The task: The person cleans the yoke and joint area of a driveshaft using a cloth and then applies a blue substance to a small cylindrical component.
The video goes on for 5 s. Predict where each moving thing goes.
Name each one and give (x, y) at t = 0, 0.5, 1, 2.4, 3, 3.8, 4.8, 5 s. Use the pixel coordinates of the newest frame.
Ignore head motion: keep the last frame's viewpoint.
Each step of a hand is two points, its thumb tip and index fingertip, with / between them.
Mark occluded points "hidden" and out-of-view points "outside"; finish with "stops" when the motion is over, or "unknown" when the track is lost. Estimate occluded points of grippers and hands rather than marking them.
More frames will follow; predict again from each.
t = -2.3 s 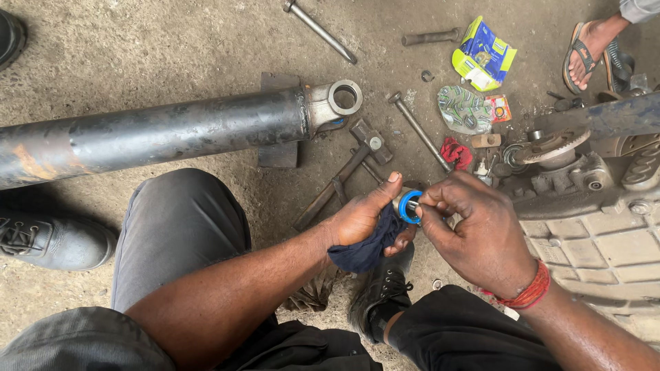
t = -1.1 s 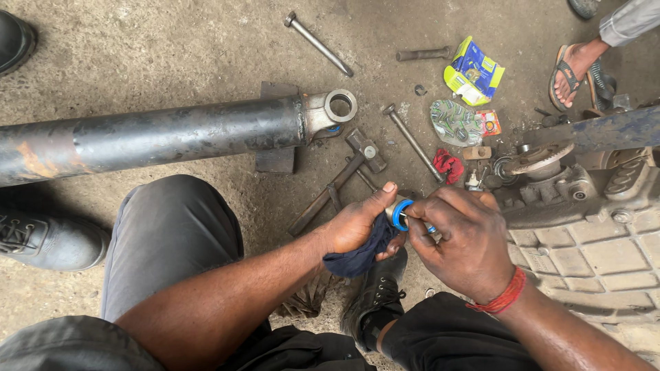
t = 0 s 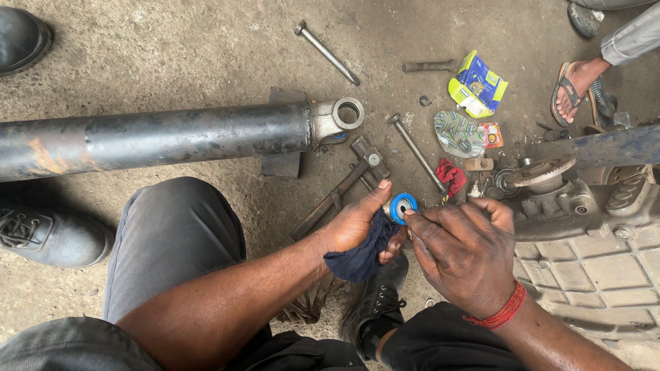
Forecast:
dark blue cloth: (359, 256) hidden hidden hidden (231, 176) (283, 144) (209, 105) (207, 103)
steel driveshaft with yoke: (177, 136) (177, 136) (177, 136) (177, 136) (177, 136) (177, 136) (100, 144) (120, 140)
bearing cup with blue seal: (401, 208) (403, 231) hidden hidden hidden hidden hidden hidden
left hand: (382, 179)/(402, 226) (354, 149)/(383, 192) (286, 67)/(339, 110) outside/(39, 20) (227, 131)/(233, 132) (260, 103)/(306, 112) (216, 109)/(200, 104) (214, 107)/(201, 104)
right hand: (414, 238)/(409, 217) (392, 205)/(391, 173) (375, 136)/(361, 101) (323, 140)/(309, 79) (291, 179)/(280, 164) (294, 141)/(287, 114) (366, 151)/(358, 129) (362, 152)/(354, 131)

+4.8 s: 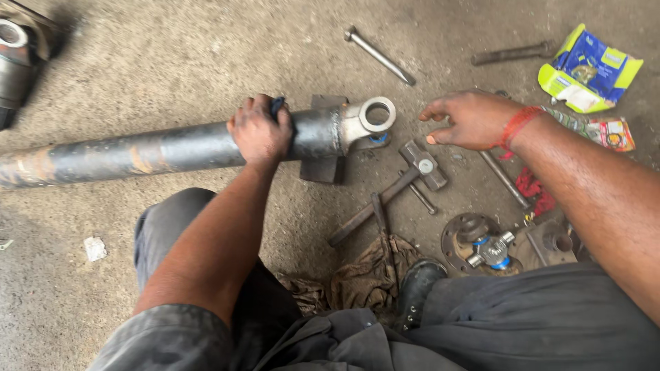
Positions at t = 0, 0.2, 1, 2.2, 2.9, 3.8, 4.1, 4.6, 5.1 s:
dark blue cloth: (276, 106) (274, 105) (273, 103) (272, 103) (272, 102) (272, 95) (382, 95) (367, 113) (347, 124)
steel driveshaft with yoke: (191, 147) (200, 145) (199, 142) (195, 141) (196, 141) (185, 155) (174, 159) stops
left hand: (281, 109)/(269, 106) (280, 107)/(270, 106) (275, 104)/(267, 104) (276, 105)/(266, 104) (275, 103)/(265, 102) (269, 84)/(275, 76) (380, 89)/(391, 68) (372, 102)/(368, 93) (326, 91)/(313, 85)
right hand: (431, 142)/(425, 117) (426, 144)/(421, 120) (435, 152)/(429, 127) (426, 164)/(419, 139) (428, 163)/(421, 137) (437, 125)/(430, 99) (448, 119)/(442, 90) stops

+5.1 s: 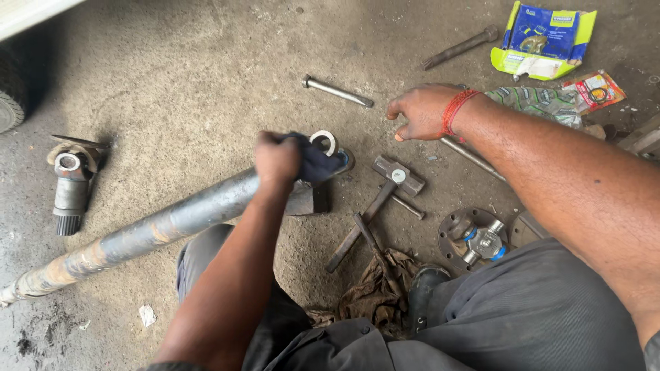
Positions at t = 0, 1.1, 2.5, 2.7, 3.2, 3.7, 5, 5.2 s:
dark blue cloth: (318, 162) (320, 141) (376, 141) (345, 136) (301, 171) hidden (334, 143) (348, 143)
steel driveshaft with yoke: (180, 218) (180, 218) (200, 186) (181, 192) (171, 197) (181, 197) (175, 200) (174, 202)
left hand: (291, 139)/(281, 137) (296, 149)/(308, 141) (265, 182)/(261, 160) (264, 189)/(259, 162) (262, 176)/(256, 170) (260, 172)/(256, 176) stops
right hand: (400, 140)/(393, 116) (401, 140)/(393, 116) (365, 143)/(373, 113) (337, 128)/(340, 116) (296, 179)/(298, 145) (269, 185)/(269, 152) (341, 139)/(322, 127) (345, 138)/(354, 128)

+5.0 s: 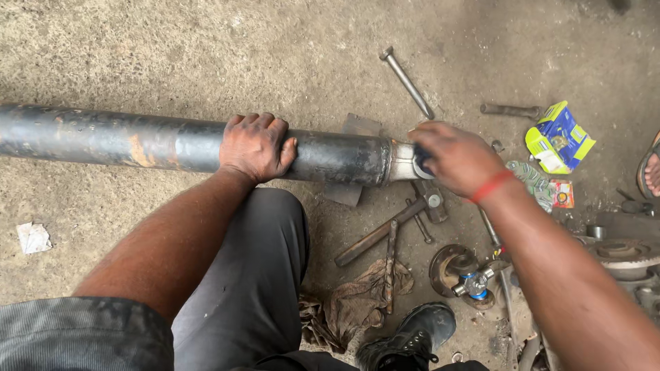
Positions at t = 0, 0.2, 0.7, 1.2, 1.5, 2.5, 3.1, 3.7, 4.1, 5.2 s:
dark blue cloth: (422, 159) (422, 160) (436, 159) (454, 185) (441, 153) (429, 151) (403, 145) (400, 147) (393, 132) (394, 162)
steel driveshaft with yoke: (206, 145) (202, 148) (209, 149) (217, 151) (218, 148) (203, 149) (206, 147) (185, 148) (193, 145) (193, 148)
right hand: (432, 158)/(418, 135) (425, 155)/(435, 149) (429, 155)/(434, 158) (465, 179)/(471, 175) (425, 156)/(461, 140) (429, 160)/(436, 119) (396, 161)/(405, 145) (397, 162)/(405, 150) (393, 145)/(402, 137) (392, 179)/(399, 166)

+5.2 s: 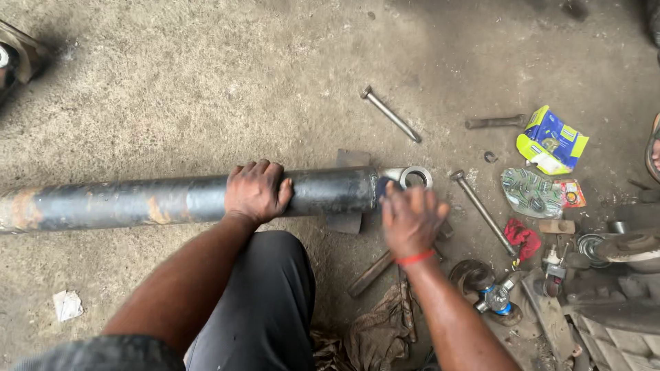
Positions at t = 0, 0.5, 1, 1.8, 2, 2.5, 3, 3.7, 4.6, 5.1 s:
dark blue cloth: (384, 189) (374, 198) (386, 200) (392, 181) (397, 189) (396, 198) (392, 206) (390, 184) (380, 206) (372, 210)
steel driveshaft with yoke: (206, 199) (204, 198) (198, 201) (210, 200) (214, 198) (219, 198) (286, 186) (286, 182) (271, 185) (213, 191)
left hand: (287, 182)/(274, 178) (287, 181)/(274, 176) (289, 182)/(277, 176) (290, 182)/(278, 178) (290, 184)/(278, 177) (290, 183)/(277, 178) (284, 173)/(271, 171) (284, 167)/(274, 167) (284, 171)/(272, 168) (284, 177)/(272, 173)
right hand: (385, 204)/(389, 192) (378, 214)/(385, 203) (382, 223)/(396, 193) (376, 210)/(389, 164) (379, 220)/(392, 169) (376, 229)/(391, 176) (379, 235)/(388, 185) (383, 215)/(391, 168) (374, 234)/(384, 186) (367, 245)/(380, 195)

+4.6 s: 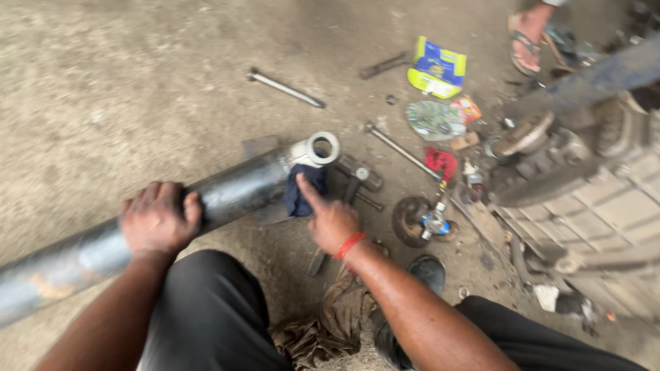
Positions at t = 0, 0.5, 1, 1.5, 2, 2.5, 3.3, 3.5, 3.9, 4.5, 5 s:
dark blue cloth: (305, 189) (302, 194) (315, 210) (322, 178) (299, 131) (297, 127) (260, 148) (268, 151) (259, 159) (243, 196) hidden
steel driveshaft with yoke: (186, 213) (117, 248) (117, 253) (114, 252) (115, 252) (115, 241) (116, 254) (103, 260) (106, 263) (92, 267) (44, 296)
left hand: (192, 193)/(180, 195) (193, 200)/(180, 201) (195, 199)/(180, 201) (195, 199)/(180, 201) (192, 198)/(178, 201) (192, 201)/(174, 200) (192, 208)/(178, 207) (192, 209)/(178, 208) (197, 208)/(180, 206) (190, 207)/(174, 205) (276, 199)/(237, 171)
right hand: (312, 216)/(300, 167) (308, 230)/(300, 178) (323, 219)/(316, 196) (321, 183)/(314, 156) (295, 141)/(309, 136) (297, 143)/(307, 138) (251, 193)/(244, 156) (246, 222)/(250, 166) (228, 228)/(235, 174) (280, 149)/(286, 127) (287, 154)/(289, 131)

